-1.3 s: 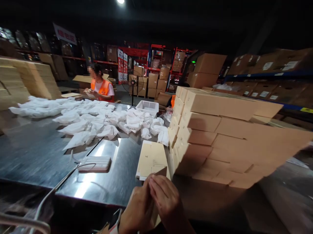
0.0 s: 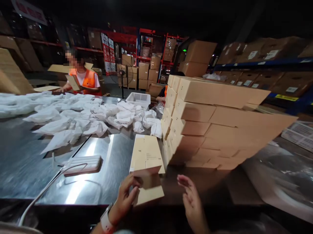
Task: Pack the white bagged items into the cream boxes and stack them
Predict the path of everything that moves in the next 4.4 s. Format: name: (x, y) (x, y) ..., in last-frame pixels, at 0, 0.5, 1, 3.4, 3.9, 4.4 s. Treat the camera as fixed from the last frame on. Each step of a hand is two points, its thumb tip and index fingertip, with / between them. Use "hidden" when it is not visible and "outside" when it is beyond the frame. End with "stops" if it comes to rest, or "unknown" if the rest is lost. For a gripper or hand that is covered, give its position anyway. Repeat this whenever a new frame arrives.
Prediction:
cream cardboard box: (148, 190) (146, 189) (148, 190) (266, 101) stops
cream cardboard box: (147, 153) (147, 153) (147, 153) (141, 185) (148, 200) (145, 198)
left hand: (138, 185)/(140, 189) (130, 186)/(132, 179) (145, 206)/(151, 191) (127, 166)/(131, 159) unknown

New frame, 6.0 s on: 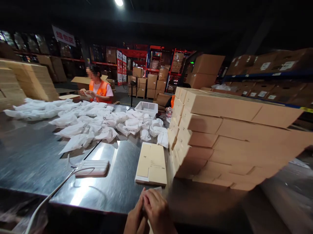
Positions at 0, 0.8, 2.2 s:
cream cardboard box: (151, 221) (149, 232) (142, 218)
left hand: (145, 211)/(146, 191) outside/(141, 217) (139, 226)/(138, 221)
right hand: (149, 195)/(142, 200) (201, 232)/outside outside/(145, 218)

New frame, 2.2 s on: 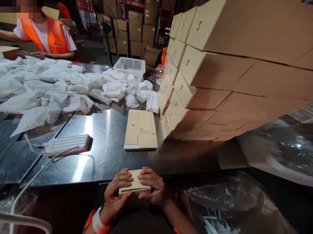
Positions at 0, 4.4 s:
cream cardboard box: (134, 183) (141, 184)
left hand: (131, 191)/(131, 186) (137, 161)/(135, 146)
right hand: (139, 202)/(137, 183) (133, 164)/(125, 163)

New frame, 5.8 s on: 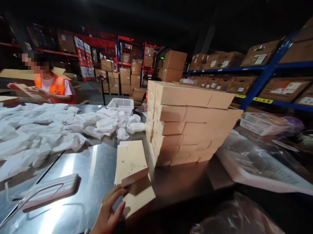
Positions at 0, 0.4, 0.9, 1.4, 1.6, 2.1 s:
cream cardboard box: (138, 195) (138, 195) (138, 197) (137, 201) (136, 203) (134, 204)
left hand: (125, 200)/(127, 191) (124, 199)/(127, 192) (126, 187)/(129, 183) (135, 217)/(136, 196) (136, 211)/(138, 198) (135, 207)/(138, 199)

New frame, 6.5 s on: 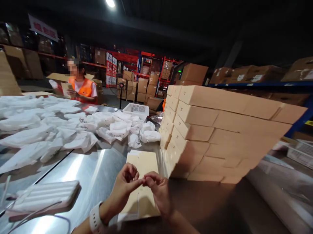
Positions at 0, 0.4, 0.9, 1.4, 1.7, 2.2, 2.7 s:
left hand: (145, 178)/(132, 176) (146, 181)/(145, 182) (145, 180)/(145, 181) (141, 173)/(138, 176) (131, 165)/(133, 179) (127, 170)/(130, 178) (144, 183)/(143, 186)

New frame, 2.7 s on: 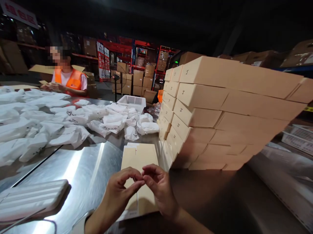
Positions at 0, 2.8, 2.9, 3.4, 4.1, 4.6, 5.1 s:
left hand: (143, 179)/(142, 183) (139, 213)/(147, 196) (143, 205)/(146, 198) (144, 204)/(145, 201) (145, 219)/(143, 211) (143, 189)/(137, 185) (143, 177)/(126, 170)
right hand: (143, 176)/(143, 169) (136, 202)/(124, 194) (135, 208)/(120, 193) (138, 219)/(117, 195) (139, 224)/(113, 200) (144, 188)/(129, 179) (145, 175)/(141, 176)

